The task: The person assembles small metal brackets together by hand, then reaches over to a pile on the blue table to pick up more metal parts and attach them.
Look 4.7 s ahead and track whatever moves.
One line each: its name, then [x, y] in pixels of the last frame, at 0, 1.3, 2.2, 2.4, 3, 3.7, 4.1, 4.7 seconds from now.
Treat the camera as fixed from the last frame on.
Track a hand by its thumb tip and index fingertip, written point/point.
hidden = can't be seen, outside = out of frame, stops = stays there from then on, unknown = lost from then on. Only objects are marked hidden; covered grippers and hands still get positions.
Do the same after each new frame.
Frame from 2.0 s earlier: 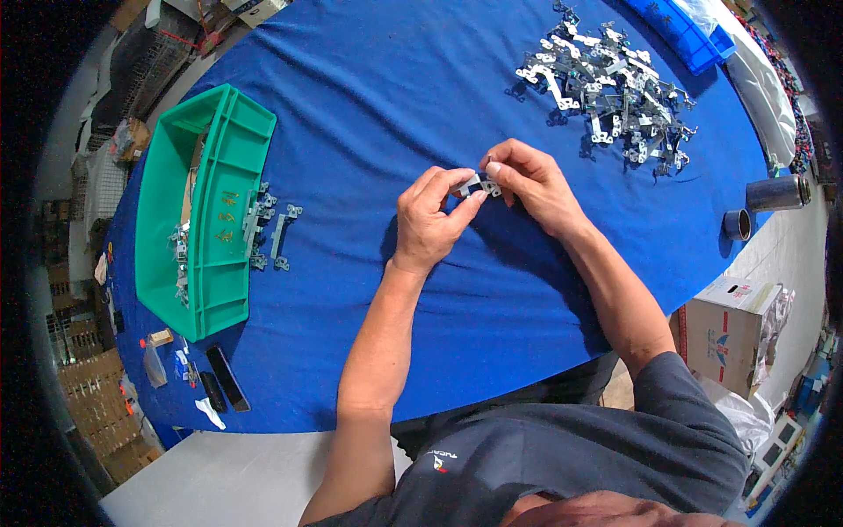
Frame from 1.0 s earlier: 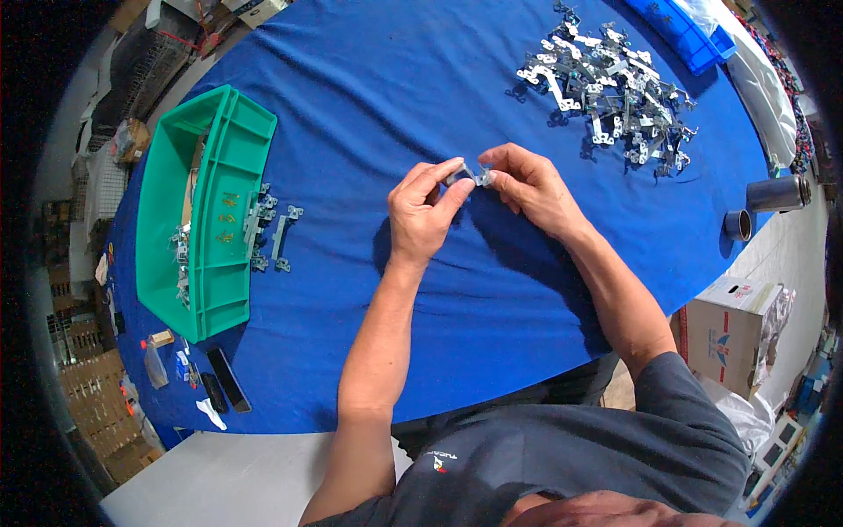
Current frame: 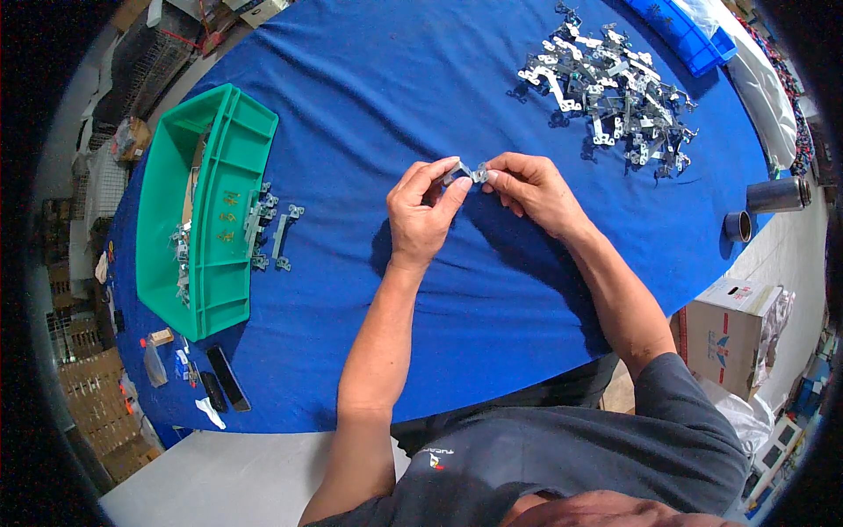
left hand: [464, 180]/[457, 160] [466, 181]/[457, 162] [472, 189]/[468, 168] [460, 179]/[452, 160] [468, 185]/[461, 165] [464, 181]/[455, 162] [466, 181]/[457, 162] [479, 192]/[472, 172]
right hand: [488, 174]/[480, 180] [487, 177]/[480, 181] [502, 155]/[494, 162] [490, 174]/[484, 182] [490, 174]/[482, 179] [492, 168]/[484, 174] [488, 177]/[483, 185] [496, 162]/[487, 170]

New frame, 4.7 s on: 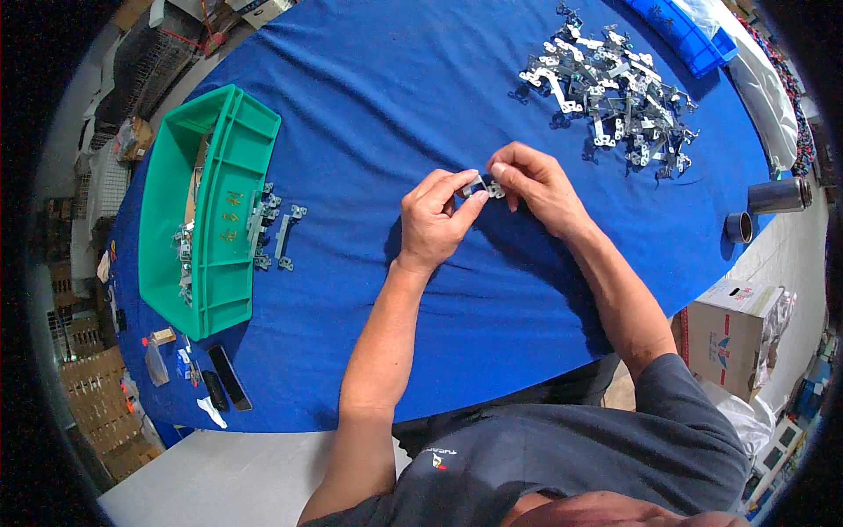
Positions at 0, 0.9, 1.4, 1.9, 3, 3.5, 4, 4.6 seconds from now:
small bent metal bracket: [479, 184] [470, 173] [479, 182] [466, 170] [472, 172] [472, 172] [478, 181] [467, 169]
left hand: [481, 193]/[475, 172] [470, 184]/[462, 165] [480, 192]/[473, 172] [466, 181]/[458, 163] [477, 188]/[467, 166] [473, 185]/[464, 164] [482, 194]/[476, 173] [468, 181]/[458, 161]
right hand: [498, 163]/[490, 170] [491, 179]/[485, 184] [493, 171]/[484, 176] [490, 179]/[487, 187] [504, 156]/[497, 165] [492, 177]/[488, 184] [496, 167]/[483, 175] [508, 159]/[495, 159]

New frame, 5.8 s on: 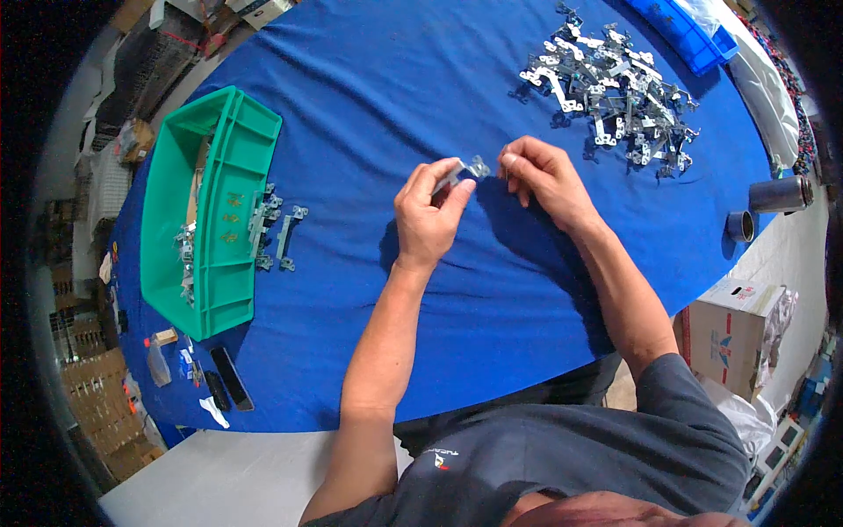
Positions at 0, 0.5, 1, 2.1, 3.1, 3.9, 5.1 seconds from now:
right hand: [504, 159]/[497, 164] [489, 179]/[486, 185] [489, 175]/[486, 175] [490, 178]/[491, 181] [491, 180]/[483, 177] [489, 178]/[486, 174] [495, 166]/[493, 161]

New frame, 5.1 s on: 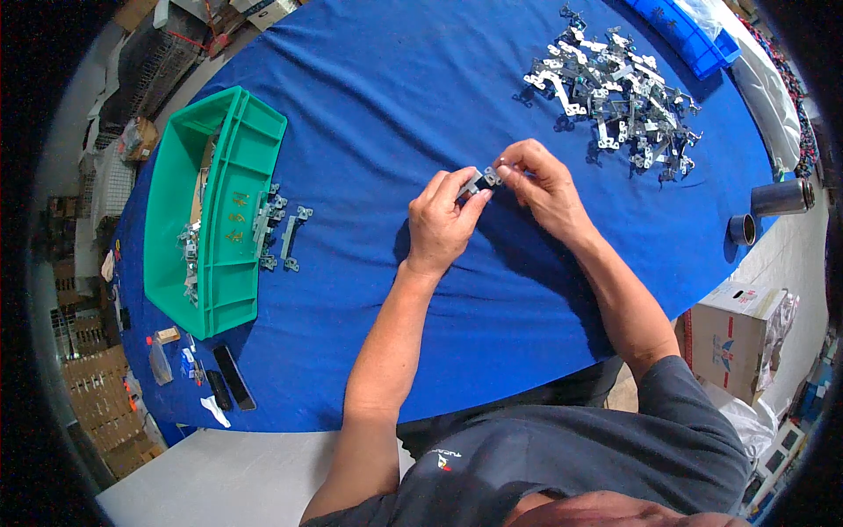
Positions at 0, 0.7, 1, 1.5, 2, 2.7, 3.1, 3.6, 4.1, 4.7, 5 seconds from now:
small bent metal bracket: [477, 182] [461, 169] [464, 171] [467, 175] [460, 168] [469, 175] [471, 177] [467, 170] [468, 183] [292, 211] [288, 212]
left hand: [484, 192]/[473, 173] [472, 181]/[457, 164] [475, 182]/[460, 165] [479, 187]/[464, 168] [473, 182]/[458, 163] [479, 186]/[465, 167] [481, 188]/[469, 170] [476, 183]/[462, 165] [477, 192]/[467, 173] [300, 212]/[284, 203] [297, 221]/[270, 207]
right hand: [500, 168]/[498, 164] [492, 183]/[490, 182] [493, 184]/[491, 179] [493, 179]/[494, 176] [503, 168]/[501, 173] [494, 178]/[495, 176] [505, 163]/[502, 163] [494, 181]/[494, 180] [488, 175]/[489, 169] [493, 156]/[499, 157] [494, 157]/[498, 154]

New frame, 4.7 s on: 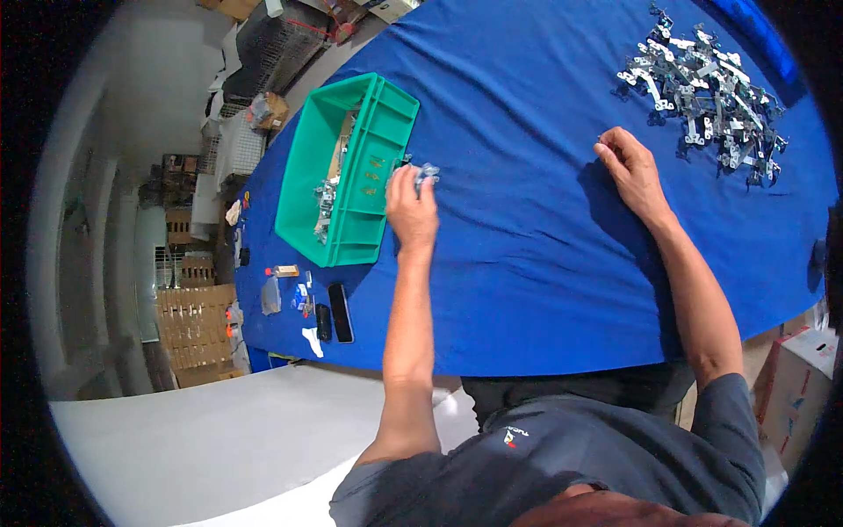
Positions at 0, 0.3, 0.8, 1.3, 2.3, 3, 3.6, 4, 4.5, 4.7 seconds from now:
left hand: [431, 177]/[417, 167] [428, 186]/[405, 171] [462, 154]/[450, 125] [628, 76]/[627, 37] [631, 14]/[634, 7] [674, 92]/[665, 76] [682, 112]/[681, 102] [687, 151]/[687, 153] [684, 142]/[687, 140] [687, 129]/[692, 128]
right hand: [598, 146]/[605, 148] [600, 147]/[604, 146] [583, 148]/[589, 147] [571, 155]/[578, 151] [569, 164]/[573, 159] [568, 166]/[569, 164] [561, 159]/[562, 151] [550, 166]/[560, 157] [551, 167]/[563, 160] [562, 166]/[566, 161]

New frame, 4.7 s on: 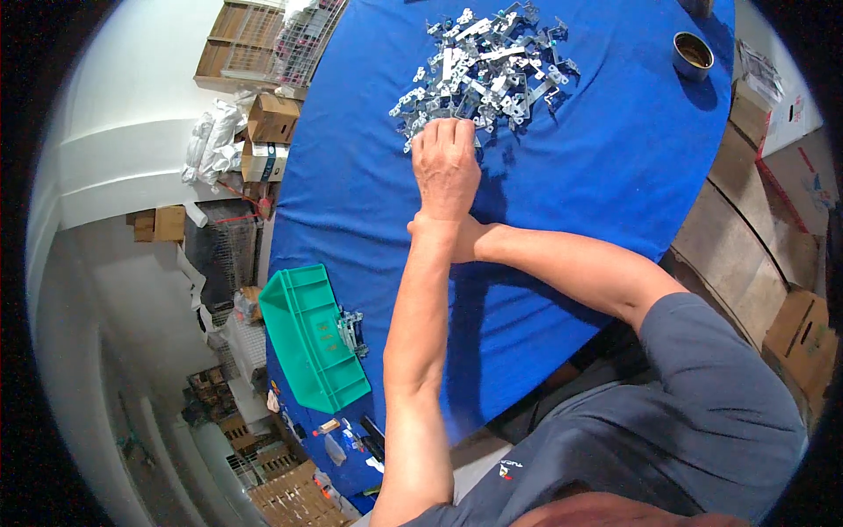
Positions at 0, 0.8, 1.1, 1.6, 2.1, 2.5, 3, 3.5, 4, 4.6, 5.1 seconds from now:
small bent metal bracket: hidden [373, 147] [372, 248] [410, 260] [407, 244] [416, 278] [416, 246] [420, 249] [426, 251] [436, 258] [423, 256]
left hand: [468, 135]/[470, 129] [369, 170]/[371, 156] [367, 260]/[366, 245] [393, 259]/[402, 243] [401, 253]/[409, 243] [409, 283]/[414, 272] [407, 256]/[409, 246] [412, 255]/[413, 244] [419, 256]/[414, 248] [431, 258]/[426, 254] [417, 261]/[411, 259]
right hand: [417, 251]/[419, 243] [426, 239]/[427, 234] [420, 239]/[426, 230] [426, 231]/[433, 228] [415, 225]/[423, 225] [427, 230]/[433, 231] [427, 242]/[431, 243] [430, 247]/[436, 248] [437, 246]/[441, 246] [432, 244]/[433, 245] [437, 243]/[441, 245]

